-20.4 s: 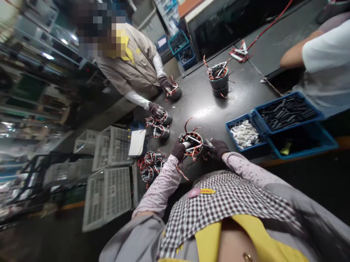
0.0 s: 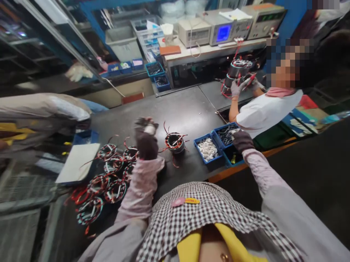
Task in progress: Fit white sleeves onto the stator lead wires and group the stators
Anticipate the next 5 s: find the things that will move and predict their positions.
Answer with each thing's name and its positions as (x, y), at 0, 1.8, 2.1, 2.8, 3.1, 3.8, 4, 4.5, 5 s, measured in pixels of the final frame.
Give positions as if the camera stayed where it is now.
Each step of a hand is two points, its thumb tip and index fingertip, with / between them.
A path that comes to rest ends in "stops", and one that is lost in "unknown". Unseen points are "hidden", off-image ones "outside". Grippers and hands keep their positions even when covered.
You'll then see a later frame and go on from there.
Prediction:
stator with red lead wires: (144, 129) (155, 166) stops
stator with red lead wires: (175, 143) (185, 163) (184, 160) (182, 161) (184, 162) (184, 162) (182, 163) (179, 164) (176, 164)
left hand: (148, 123)/(147, 120) (179, 161)/(180, 155) (179, 161)/(180, 155) (179, 162)/(178, 157) (179, 162)/(178, 156) (179, 163)/(178, 156) (177, 161)/(176, 154) (185, 177)/(183, 166) (181, 172)/(179, 165)

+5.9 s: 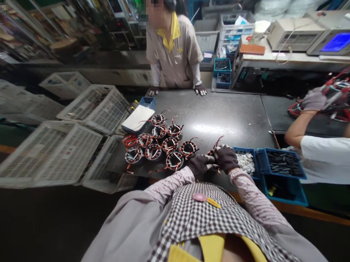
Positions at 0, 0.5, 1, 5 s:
right hand: (214, 153)/(216, 153) (215, 152)/(215, 155) (216, 153)/(214, 152) (243, 175)/(239, 171)

